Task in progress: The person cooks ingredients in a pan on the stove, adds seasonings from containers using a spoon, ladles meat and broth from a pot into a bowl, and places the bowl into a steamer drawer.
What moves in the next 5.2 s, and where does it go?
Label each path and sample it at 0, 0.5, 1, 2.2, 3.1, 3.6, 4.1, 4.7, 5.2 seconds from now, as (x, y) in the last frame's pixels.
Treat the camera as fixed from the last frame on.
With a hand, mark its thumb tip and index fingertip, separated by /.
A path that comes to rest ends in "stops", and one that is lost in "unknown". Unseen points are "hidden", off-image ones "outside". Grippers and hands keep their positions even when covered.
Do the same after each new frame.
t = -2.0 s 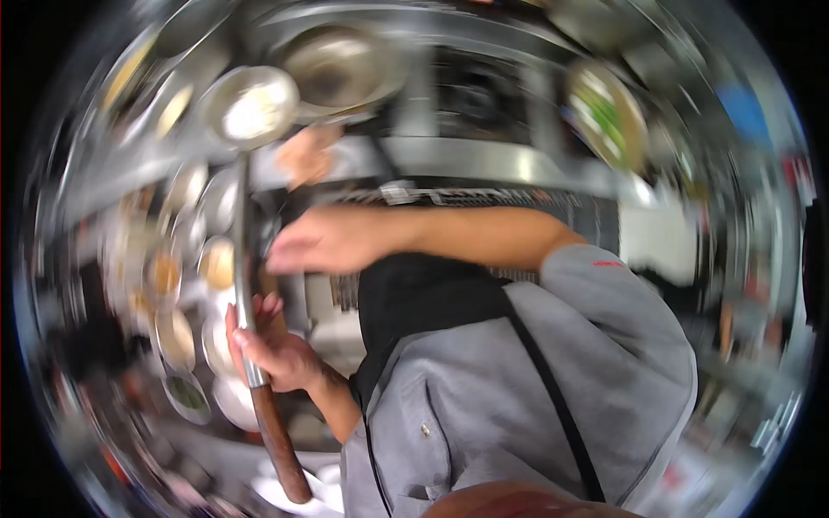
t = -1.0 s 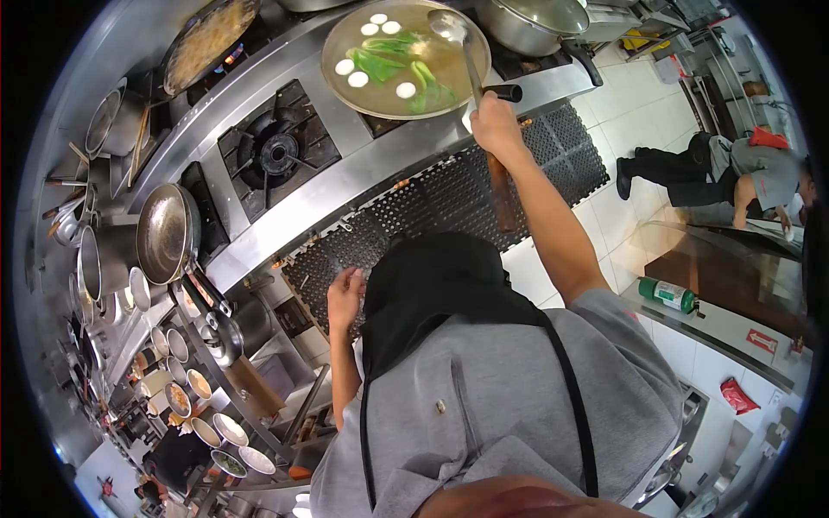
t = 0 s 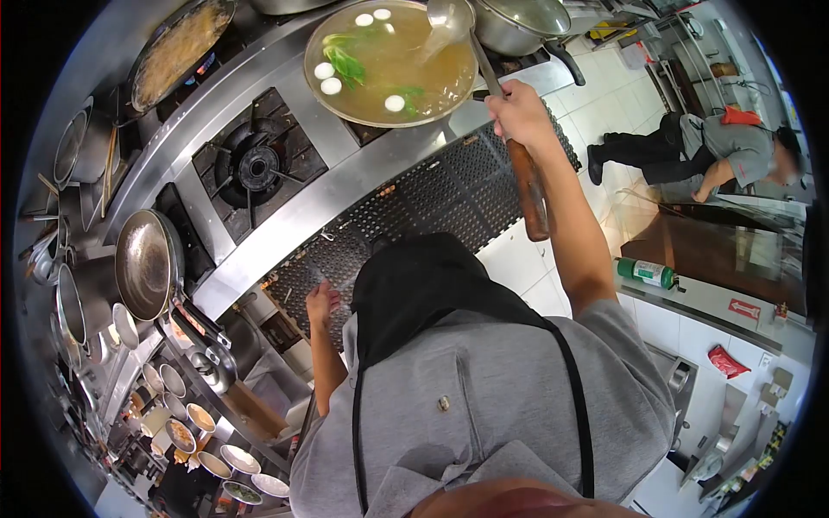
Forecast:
long steel ladle with wooden handle: (495, 91) (462, 115) (466, 84) (543, 91) (662, 102) (676, 82) (690, 39) (663, 1) (663, 1)
pressure cooker lid with black handle: hidden hidden hidden hidden (682, 6) outside outside outside outside
left hand: (325, 279)/(331, 285) (322, 290)/(332, 293) (341, 307)/(344, 314) (420, 239)/(406, 239) (677, 19)/(674, 19) outside outside outside outside
right hand: (485, 99)/(490, 101) (453, 96)/(450, 109) (461, 99)/(468, 98) (550, 113)/(544, 98) (659, 102)/(662, 105) (675, 82)/(673, 81) (693, 45)/(688, 42) (669, 7)/(664, 4) (669, 6)/(663, 5)

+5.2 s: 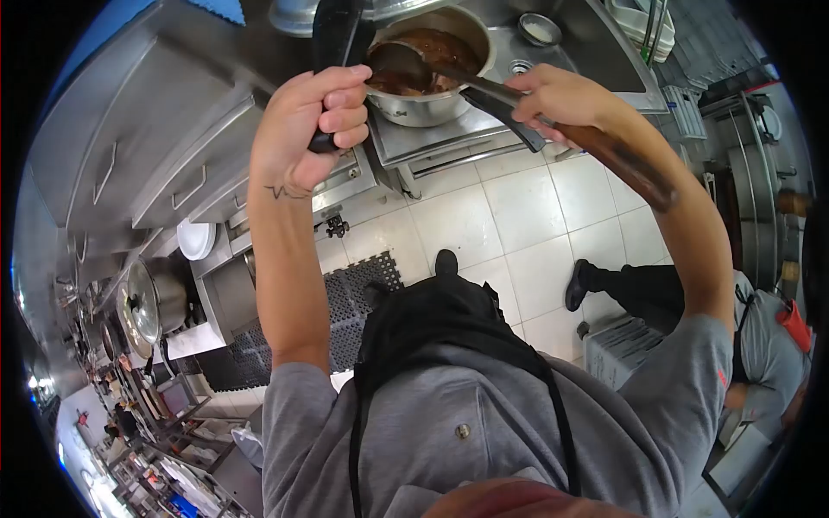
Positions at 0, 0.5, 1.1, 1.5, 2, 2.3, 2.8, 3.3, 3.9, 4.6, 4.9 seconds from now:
long steel ladle with wooden handle: (505, 96) (486, 107) (518, 109) (516, 101) (521, 100) (528, 109) (517, 107) (517, 107) (516, 103) (533, 99) (580, 108)
pressure cooker lid with black handle: (330, 13) (315, 27) (328, 25) (337, 29) (348, 25) (363, 19) (364, 23) (360, 21) (359, 20) (361, 15) (359, 11)
left hand: (355, 69)/(374, 69) (355, 69)/(371, 70) (358, 75)/(365, 80) (366, 75)/(370, 81) (374, 78)/(375, 86) (383, 76)/(379, 85) (388, 78)/(371, 90) (383, 74)/(374, 84) (379, 72)/(366, 82) (376, 79)/(382, 82) (374, 79)/(378, 82)
right hand: (527, 119)/(511, 114) (504, 130)/(499, 115) (525, 127)/(525, 126) (528, 120)/(523, 120) (525, 115)/(518, 113) (525, 121)/(524, 122) (521, 118)/(515, 119) (521, 117)/(506, 100) (519, 110)/(510, 115) (534, 97)/(528, 111) (593, 108)/(567, 116)

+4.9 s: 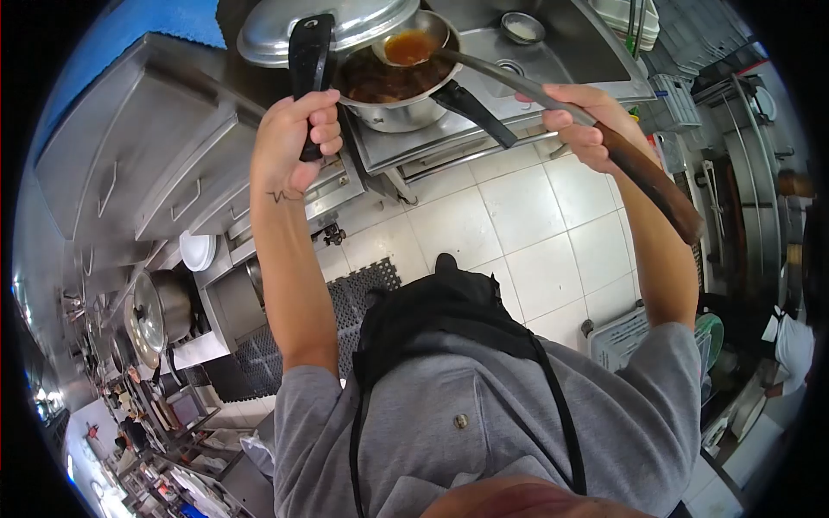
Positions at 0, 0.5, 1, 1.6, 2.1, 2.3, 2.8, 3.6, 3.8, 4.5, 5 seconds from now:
long steel ladle with wooden handle: (538, 96) (645, 189) (640, 262) (639, 295) (294, 380) (219, 409) (138, 388) (147, 378) (149, 381) (131, 385) (141, 369)
pressure cooker lid with black handle: (324, 28) (385, 42) (392, 51) stops
left hand: (333, 91)/(337, 94) (401, 115)/(391, 122) (431, 131)/(429, 140) (372, 177)/(391, 189) (335, 371)/(337, 379) (316, 399)/(325, 408) (319, 433)/(329, 435) (255, 442)/(263, 443) (233, 440)/(239, 441) (215, 417)/(221, 419) (203, 416)/(205, 414)
right hand: (551, 94)/(527, 106) (673, 201)/(645, 194) (662, 286)/(638, 270) (663, 335)/(637, 307) (330, 442)/(333, 407) (220, 424)/(230, 411) (134, 389)/(141, 393) (151, 382)/(152, 379) (149, 383)/(150, 380) (129, 386)/(132, 385) (144, 377)/(141, 365)

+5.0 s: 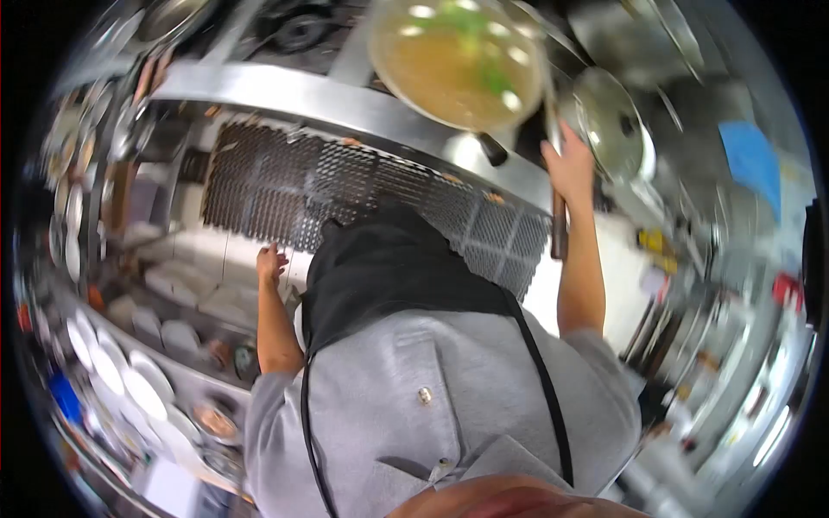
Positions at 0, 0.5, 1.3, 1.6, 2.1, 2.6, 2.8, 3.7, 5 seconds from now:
long steel ladle with wooden handle: (553, 129) (536, 89) (655, 258) (673, 348) (662, 356) (674, 354) (687, 341) (713, 309) (723, 267)
steel bowl of sliced meat: (216, 422) (216, 422) (216, 367) (491, 245) (665, 277) (705, 271) (703, 252) stops
left hand: (279, 248)/(278, 246) (220, 359)/(226, 360) (216, 383)/(201, 374) (494, 306)/(479, 282) (661, 269)/(661, 268) (702, 271)/(702, 267) (701, 257)/(699, 252) (717, 259)/(718, 260) (734, 251)/(733, 251)
right hand: (544, 146)/(558, 128) (538, 126)/(546, 100) (652, 276)/(645, 249) (661, 368)/(664, 350) (660, 361)/(658, 355) (673, 354)/(670, 352) (685, 345)/(683, 341) (711, 317)/(709, 310) (722, 274)/(721, 272)

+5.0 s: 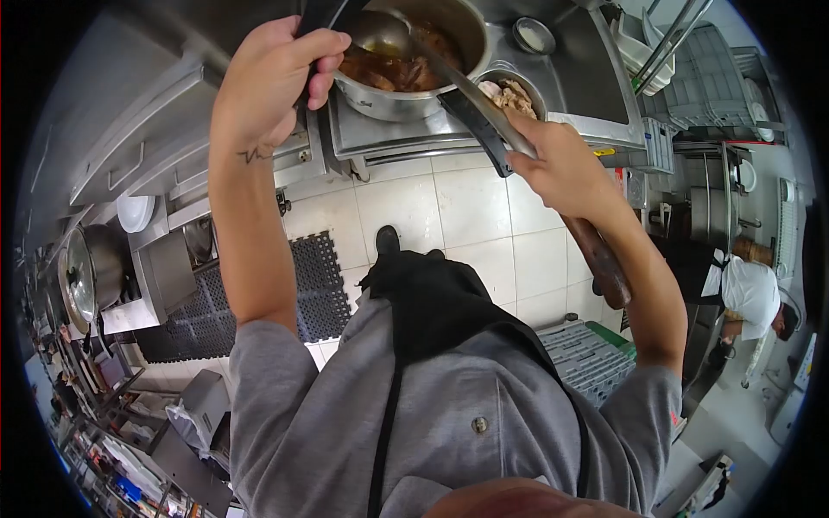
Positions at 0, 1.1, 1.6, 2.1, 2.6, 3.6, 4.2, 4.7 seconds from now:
long steel ladle with wooden handle: (499, 123) (521, 101) (594, 123) (689, 163) (653, 198) (549, 113) (537, 112) (584, 134)
pressure cooker lid with black handle: (317, 10) (325, 15) outside (315, 14) (328, 21) (314, 36) (328, 35) (323, 17)
left hand: (345, 35)/(329, 48) (359, 46)/(344, 57) (414, 89)/(396, 98) (452, 82)/(440, 94) (445, 81)/(436, 94) (375, 59)/(362, 79) (380, 59)/(372, 68) (393, 77)/(382, 91)
right hand: (514, 151)/(515, 146) (533, 124)/(519, 125) (566, 113)/(566, 125) (688, 152)/(664, 144) (646, 219)/(638, 191) (545, 124)/(536, 128) (537, 124)/(533, 129) (568, 122)/(560, 130)

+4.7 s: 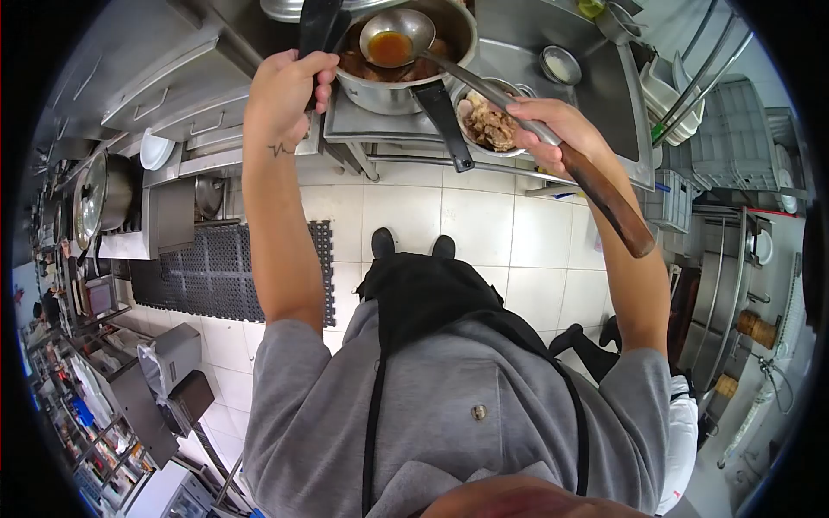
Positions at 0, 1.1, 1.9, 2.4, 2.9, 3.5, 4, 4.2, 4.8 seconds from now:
long steel ladle with wooden handle: (512, 109) (593, 209) (585, 147) (553, 119) stops
pressure cooker lid with black handle: (321, 10) (391, 34) stops
steel bowl of sliced meat: (491, 119) (491, 119) (492, 118) (475, 145) (413, 237) (310, 207) (265, 141) (278, 159) (324, 224)
steel steamer drawer: (218, 145) (218, 145) (218, 145) (218, 145) (218, 145) (193, 133) (186, 204) (192, 192) (177, 138)
left hand: (335, 55)/(324, 66) (412, 116)/(403, 120) (481, 139)/(446, 127) (454, 174)/(433, 155) (381, 261)/(371, 223) (200, 128)/(207, 124) (197, 207)/(202, 203) (198, 197)/(203, 195) (176, 138)/(182, 139)
right hand: (514, 108)/(507, 117) (595, 245)/(600, 213) (581, 165)/(576, 158) (547, 116)/(551, 110) (454, 214)/(451, 205) (331, 226)/(335, 216) (274, 168)/(280, 160) (283, 194)/(289, 184) (332, 278)/(343, 271)

